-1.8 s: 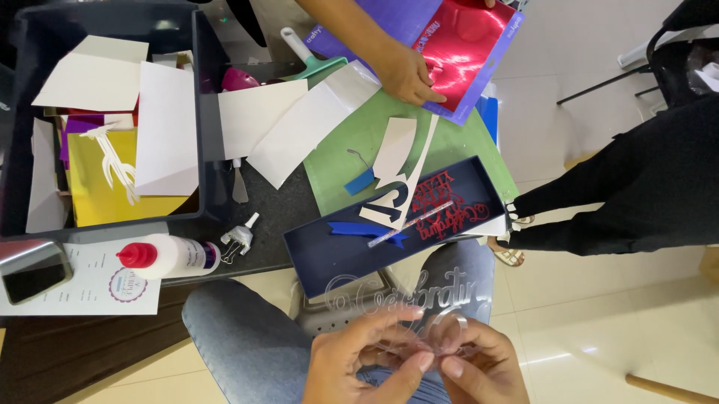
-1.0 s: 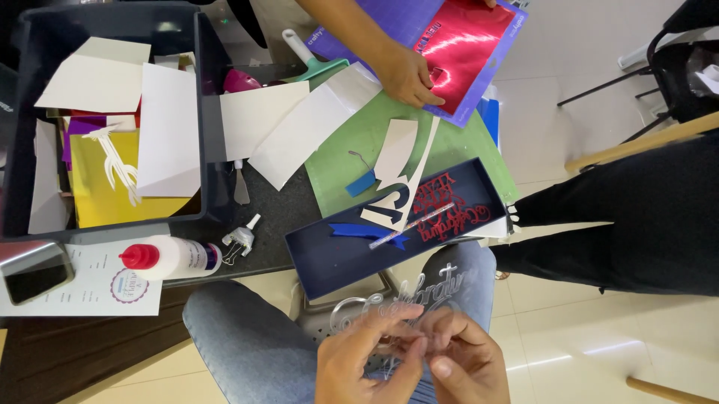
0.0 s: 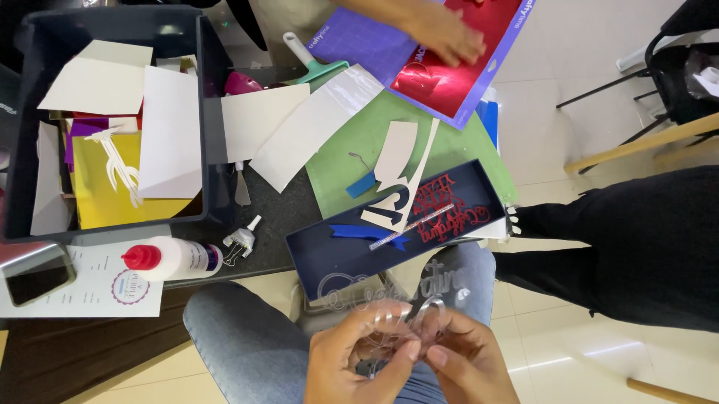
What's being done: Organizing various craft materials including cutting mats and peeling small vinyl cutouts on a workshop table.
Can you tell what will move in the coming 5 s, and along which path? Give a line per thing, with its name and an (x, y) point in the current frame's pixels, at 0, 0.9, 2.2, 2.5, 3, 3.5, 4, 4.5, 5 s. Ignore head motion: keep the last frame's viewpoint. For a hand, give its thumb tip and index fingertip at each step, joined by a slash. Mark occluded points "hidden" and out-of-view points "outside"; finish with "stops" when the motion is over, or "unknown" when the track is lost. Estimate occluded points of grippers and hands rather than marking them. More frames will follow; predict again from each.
clear plastic "Celebrating" lettering cutout: (399, 309) (392, 309) (396, 324) (388, 337) (381, 337) (405, 352) (411, 350) (392, 345) (402, 351)
left hand: (416, 342)/(409, 309) (416, 337)/(411, 305) (398, 376)/(403, 315) (397, 332)/(403, 326) (374, 363)/(361, 276) (410, 343)/(409, 353) (402, 337)/(410, 335) (394, 333)/(389, 315) (414, 351)/(417, 348)
right hand: (428, 345)/(426, 343) (432, 342)/(443, 329) (466, 326)/(455, 319) (446, 336)/(438, 334) (441, 331)/(438, 328) (414, 365)/(421, 361) (420, 356)/(426, 331) (446, 353)/(443, 339) (425, 346)/(420, 342)

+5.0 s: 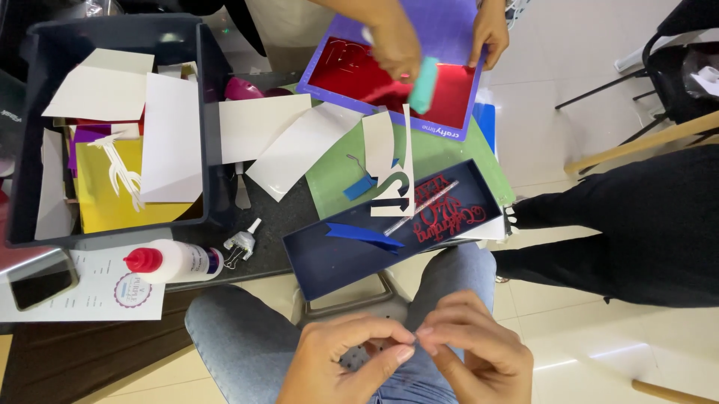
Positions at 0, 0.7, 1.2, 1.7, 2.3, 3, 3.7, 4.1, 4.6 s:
clear plastic "Celebrating" lettering cutout: (399, 346) (404, 338) (410, 331) (409, 331) (410, 340) (403, 340) (417, 333) (410, 339) (416, 330)
left hand: (411, 346)/(414, 343) (405, 331)/(408, 333) (403, 327)/(413, 330) (407, 329)/(410, 327) (407, 335)/(415, 333) (380, 361)/(384, 339) (401, 353)/(405, 345) (406, 352)/(408, 339) (404, 348)/(409, 338)
right hand: (421, 341)/(417, 337) (414, 328)/(409, 329) (416, 327)/(418, 334) (415, 328)/(410, 337) (444, 362)/(442, 318) (456, 341)/(453, 330) (430, 342)/(444, 286) (416, 340)/(416, 340) (413, 341)/(415, 338)

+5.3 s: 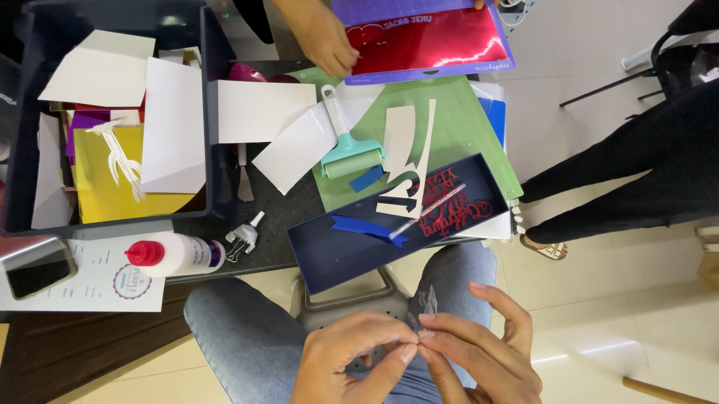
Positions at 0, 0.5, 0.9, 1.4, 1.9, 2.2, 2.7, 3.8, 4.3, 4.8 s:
left hand: (410, 345)/(417, 347) (408, 340)/(411, 329) (415, 346)/(409, 324) (412, 341)/(403, 329) (412, 337)/(396, 310) (414, 337)/(394, 288) (417, 343)/(408, 321) (416, 337)/(417, 325) (417, 332)/(418, 328) (416, 325)/(420, 321)
right hand: (423, 338)/(419, 341) (442, 345)/(432, 365) (422, 332)/(420, 335) (425, 332)/(417, 334) (422, 329)/(418, 328) (451, 329)/(443, 328) (442, 336)/(442, 329) (425, 323)/(424, 326) (426, 322)/(420, 326) (437, 315)/(426, 314)

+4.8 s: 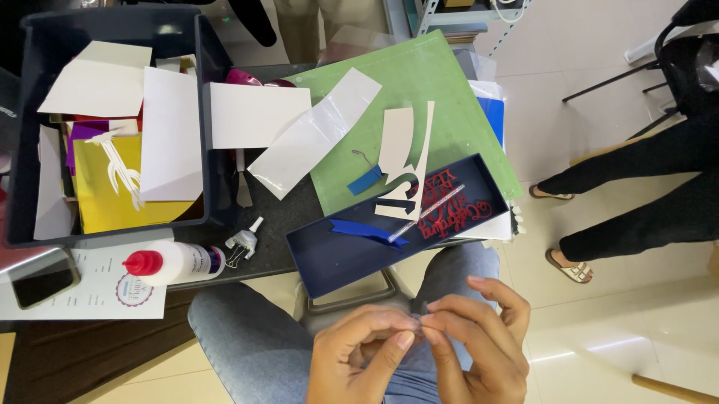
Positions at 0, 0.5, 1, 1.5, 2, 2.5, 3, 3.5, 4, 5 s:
left hand: (412, 333)/(416, 328) (408, 332)/(412, 329) (416, 329)/(417, 327) (408, 323)/(415, 327) (391, 310)/(406, 310) (405, 323)/(409, 320) (405, 327)/(411, 323) (406, 326)/(412, 326) (408, 333)/(402, 312) (403, 327)/(407, 328)
right hand: (432, 323)/(422, 322) (419, 327)/(423, 324) (423, 321)/(421, 333) (418, 317)/(421, 326) (422, 364)/(420, 360) (418, 323)/(413, 321) (418, 318)/(416, 320) (430, 312)/(424, 320) (433, 320)/(433, 309) (419, 324)/(410, 319)

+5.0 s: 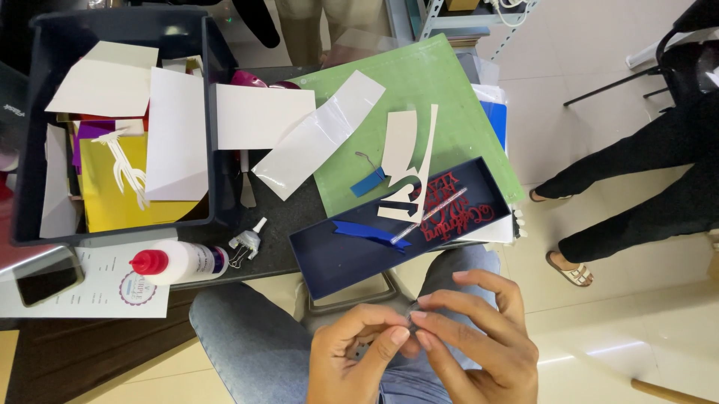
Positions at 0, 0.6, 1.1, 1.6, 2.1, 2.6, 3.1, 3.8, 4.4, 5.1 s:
clear plastic "Celebrating" lettering cutout: (411, 323) (413, 326) (409, 327) (404, 333) (407, 335) (409, 336) (418, 337) (414, 342) (421, 349) (421, 344)
left hand: (406, 328)/(410, 329) (406, 336)/(413, 346) (399, 335)/(406, 341) (390, 336)/(404, 339) (394, 341)/(405, 343) (393, 338)/(403, 348) (405, 341)/(408, 349) (404, 345)/(407, 357) (418, 349)/(421, 344) (417, 354)/(419, 348)
right hand: (422, 325)/(413, 320) (416, 338)/(415, 331) (411, 337)/(408, 330) (412, 335)/(407, 337) (424, 325)/(410, 336) (414, 343)/(414, 343) (424, 339)/(428, 344) (417, 348)/(418, 355) (431, 350)/(420, 354) (426, 350)/(424, 354)

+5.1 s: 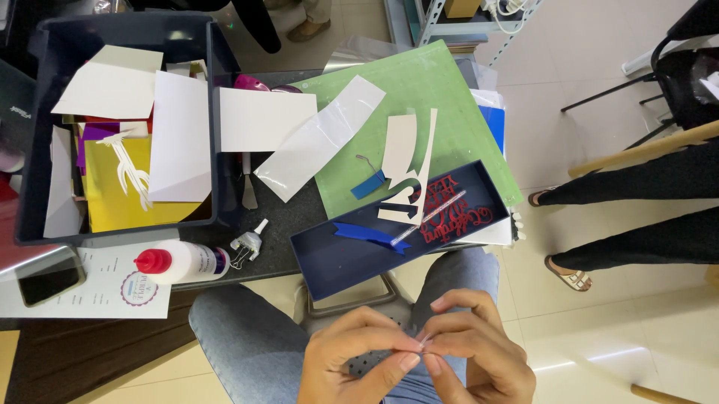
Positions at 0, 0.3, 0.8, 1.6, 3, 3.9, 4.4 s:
clear plastic "Celebrating" lettering cutout: (421, 342) (419, 342) (407, 346) (414, 328) (408, 327) (415, 342) (419, 374)
left hand: (417, 352)/(420, 347) (417, 350)/(417, 348) (399, 333)/(390, 340) (413, 332)/(415, 315) (426, 358)/(429, 378) (417, 342)/(418, 346) (422, 380)/(419, 341)
right hand: (426, 348)/(424, 352) (425, 349)/(420, 353) (424, 346)/(419, 339) (410, 338)/(411, 318) (435, 352)/(429, 362) (421, 353)/(422, 352) (432, 386)/(428, 389)

